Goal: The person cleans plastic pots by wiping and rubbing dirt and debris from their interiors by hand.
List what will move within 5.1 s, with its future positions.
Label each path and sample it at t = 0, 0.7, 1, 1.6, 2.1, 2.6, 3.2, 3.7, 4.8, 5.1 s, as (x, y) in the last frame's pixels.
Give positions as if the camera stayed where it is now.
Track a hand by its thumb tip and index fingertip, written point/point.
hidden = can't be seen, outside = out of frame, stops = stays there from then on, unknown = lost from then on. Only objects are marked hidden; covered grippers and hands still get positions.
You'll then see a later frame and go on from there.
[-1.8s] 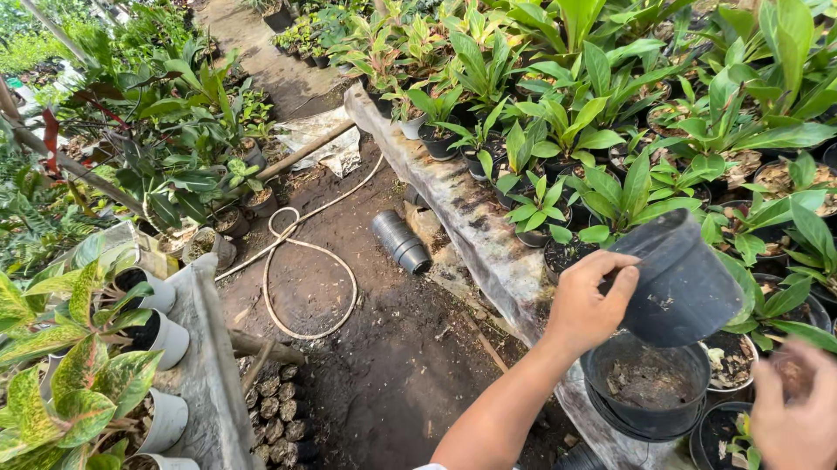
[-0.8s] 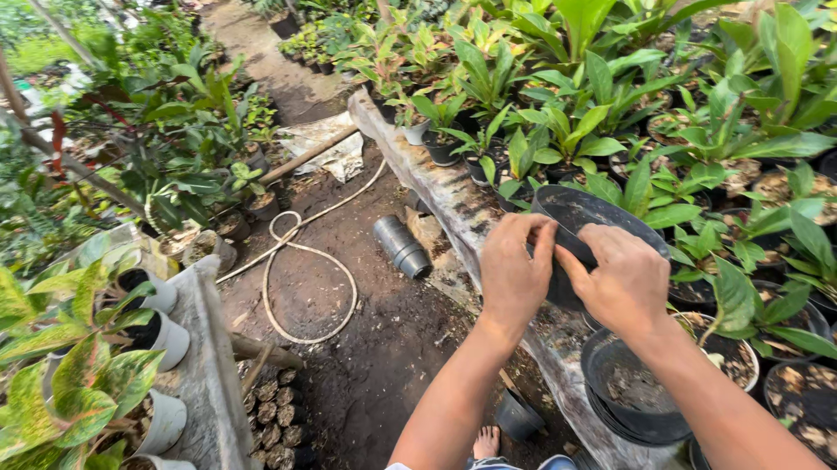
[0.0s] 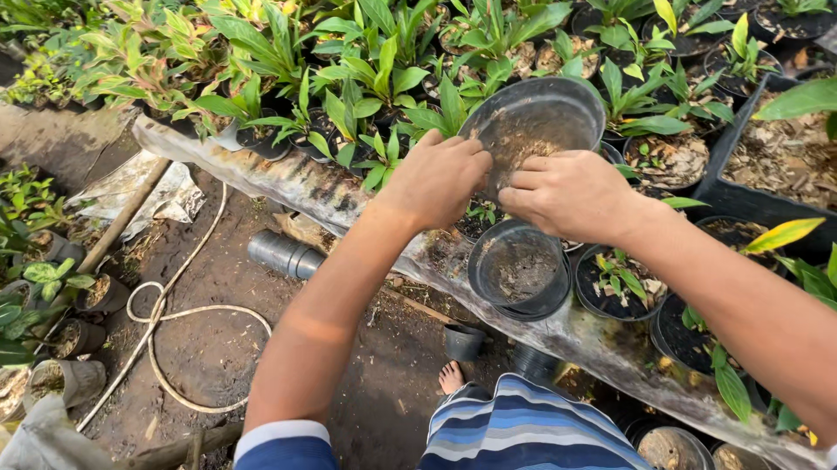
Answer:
black plastic pot: (534, 137) (543, 129) (547, 152) (546, 150) (534, 166) (539, 173) (574, 217) outside outside (594, 463)
left hand: (467, 186)/(475, 174) (479, 197)/(484, 193) (490, 190)/(476, 188) (489, 215)/(503, 206) (480, 240)/(487, 232) (484, 244)/(495, 239) (491, 151)/(498, 154) (512, 275)/(512, 278) outside outside
right hand: (518, 213)/(516, 199) (534, 231)/(517, 222) (534, 225)/(523, 214) (534, 234)/(517, 219) (529, 257)/(516, 246) (530, 261)/(519, 252) (538, 284)/(546, 272) outside outside outside

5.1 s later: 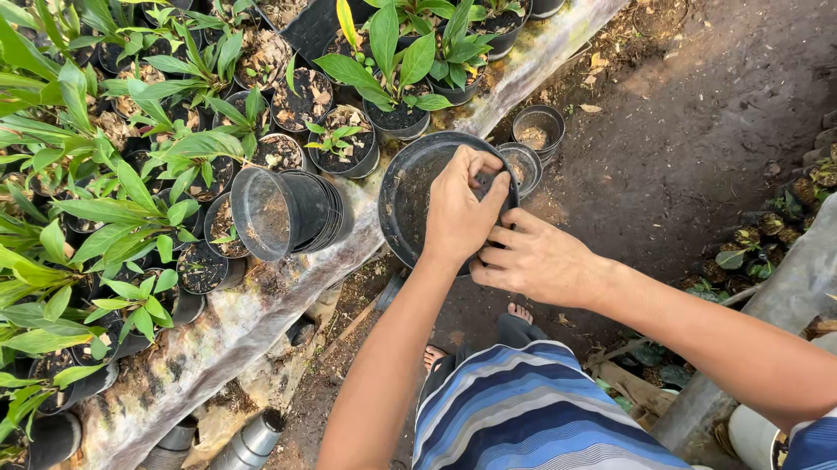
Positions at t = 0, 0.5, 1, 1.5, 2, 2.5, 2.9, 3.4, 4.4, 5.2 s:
black plastic pot: (445, 201) (464, 215) (450, 227) (514, 210) (556, 180) (516, 166) stops
left hand: (503, 173)/(488, 168) (494, 171)/(484, 172) (504, 192)/(493, 188) (463, 199)/(454, 190) (411, 237)/(389, 240) (408, 278)/(392, 284) (430, 249)/(425, 253) (398, 307)/(393, 304) (211, 391)/(176, 400) (310, 188)/(305, 191)
right hand: (500, 276)/(480, 266) (516, 285)/(515, 261) (517, 199)/(513, 192) (553, 190)/(546, 174) (601, 186)/(598, 184) (549, 172)/(555, 174) (443, 214)/(422, 233) (387, 268)/(375, 285) (231, 330)/(237, 336) (351, 179)/(345, 172)

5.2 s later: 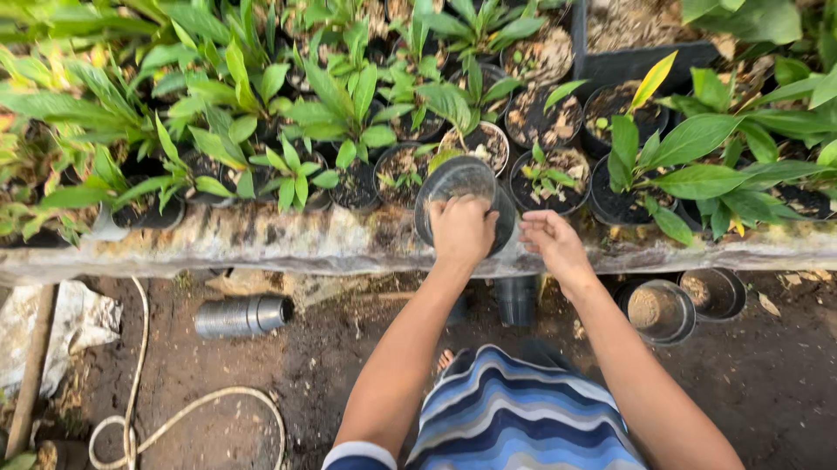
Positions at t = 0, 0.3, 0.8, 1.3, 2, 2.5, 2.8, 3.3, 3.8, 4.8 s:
black plastic pot: (458, 200) (498, 195) (492, 229) (485, 236) (522, 194) (507, 183) (492, 192) (495, 192) (489, 191) (527, 202)
left hand: (495, 214)/(487, 212) (486, 214)/(481, 211) (478, 219)/(480, 206) (472, 217)/(474, 210) (461, 214)/(456, 216) (458, 224)/(446, 231) (452, 246)/(444, 247) (465, 237)/(451, 236) (462, 253)/(456, 246) (397, 190)/(404, 194)
right hand: (529, 228)/(525, 216) (514, 216)/(524, 168) (492, 232)/(504, 208) (484, 209)/(501, 200) (470, 224)/(486, 224) (479, 233)/(482, 229) (492, 256)/(480, 248) (496, 260)/(488, 252) (496, 265)/(485, 256) (521, 237)/(535, 229)

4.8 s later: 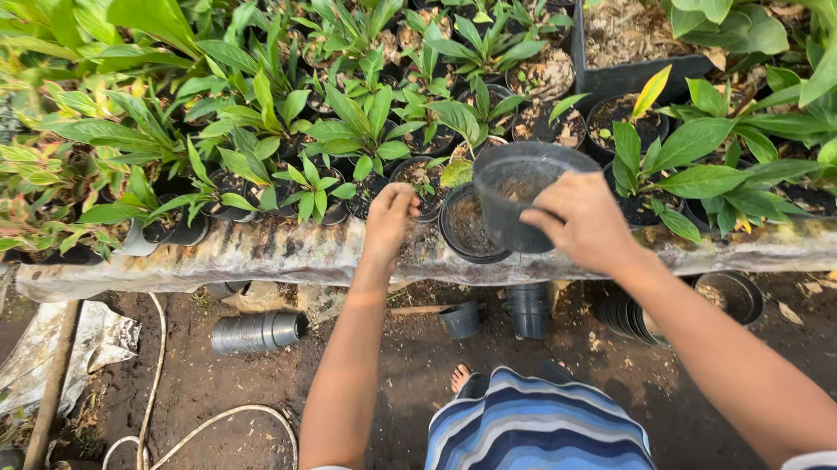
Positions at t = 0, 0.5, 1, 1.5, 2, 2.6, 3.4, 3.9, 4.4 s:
black plastic pot: (530, 193) (600, 261) (579, 214) (580, 232) (614, 224) (616, 227) (605, 232) (609, 232) (610, 204)
left hand: (410, 189)/(417, 194) (385, 295)/(390, 299) (366, 308)/(368, 305) (520, 224)/(516, 215) (572, 235)/(555, 215) (555, 201)/(550, 208) (541, 213)/(538, 210) (542, 220)/(541, 212) (530, 230)/(543, 205)
right hand: (525, 223)/(538, 215) (591, 262)/(611, 251) (589, 275)/(593, 263) (584, 310)/(575, 292) (560, 273)/(566, 253) (568, 277)/(569, 262) (565, 276)/(569, 270) (567, 279)/(571, 271) (578, 279)/(583, 279)

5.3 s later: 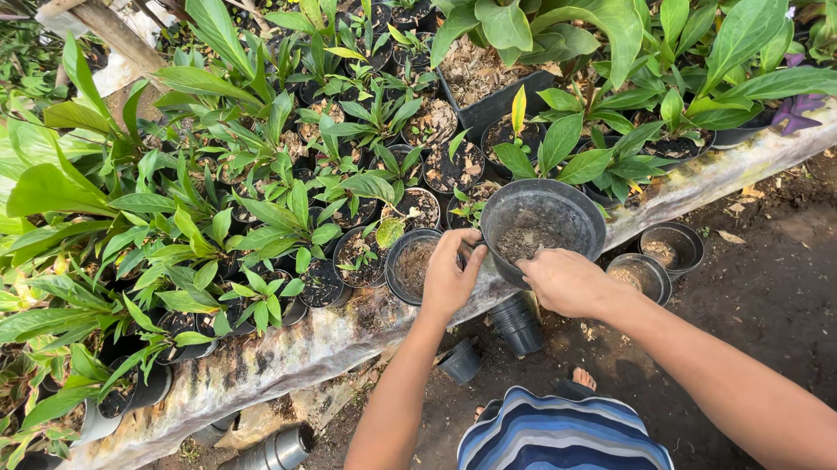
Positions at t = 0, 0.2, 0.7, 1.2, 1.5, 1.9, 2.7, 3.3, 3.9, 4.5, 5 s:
black plastic pot: (541, 231) (544, 235) (549, 255) (550, 228) (549, 241) (539, 290) (536, 326) (555, 258) (560, 250) (570, 221) (547, 257)
left hand: (483, 249)/(477, 236) (485, 245)/(482, 237) (489, 249)/(485, 249) (487, 262)/(490, 262) (491, 270)/(489, 269) (499, 269)/(496, 259) (526, 297)/(517, 288) (538, 269)/(521, 273) (538, 272)/(529, 276) (536, 253)/(531, 264) (528, 253)/(528, 276)
right hand: (536, 281)/(530, 274) (532, 285)/(530, 276) (525, 293)/(531, 292) (544, 285)/(531, 259) (538, 295)/(533, 279) (535, 307)/(549, 300) (532, 303)/(546, 310) (537, 280)/(544, 276) (545, 284)/(549, 272) (555, 274)/(549, 256) (538, 270)/(541, 257)

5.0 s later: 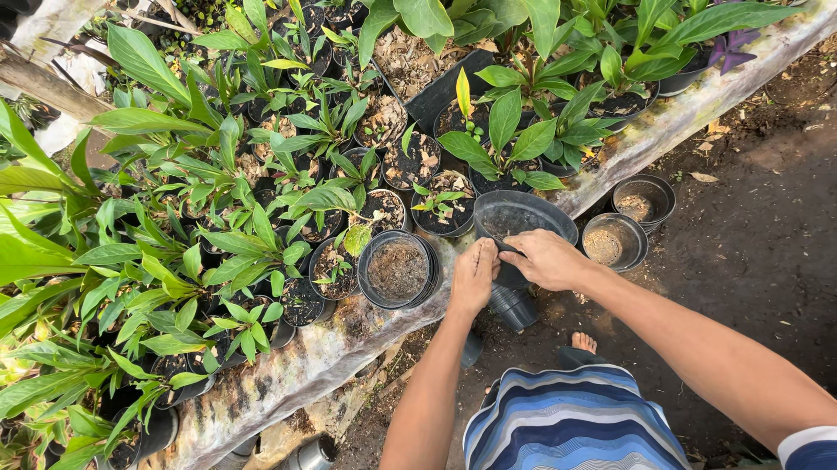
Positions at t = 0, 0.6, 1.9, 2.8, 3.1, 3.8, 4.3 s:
black plastic pot: (523, 232) (532, 225) (601, 262) (601, 262) (601, 262) (601, 262) hidden
left hand: (490, 241)/(494, 262) (483, 243)/(483, 253) (473, 308)/(486, 310) (380, 433)/(368, 423) outside (348, 326)/(347, 321) (409, 230)/(404, 237)
right hand: (503, 255)/(506, 241) (511, 245)/(515, 243) (593, 256)/(601, 237) (429, 372)/(432, 391) (436, 321)/(436, 335) (413, 227)/(417, 247) (423, 245)/(419, 242)

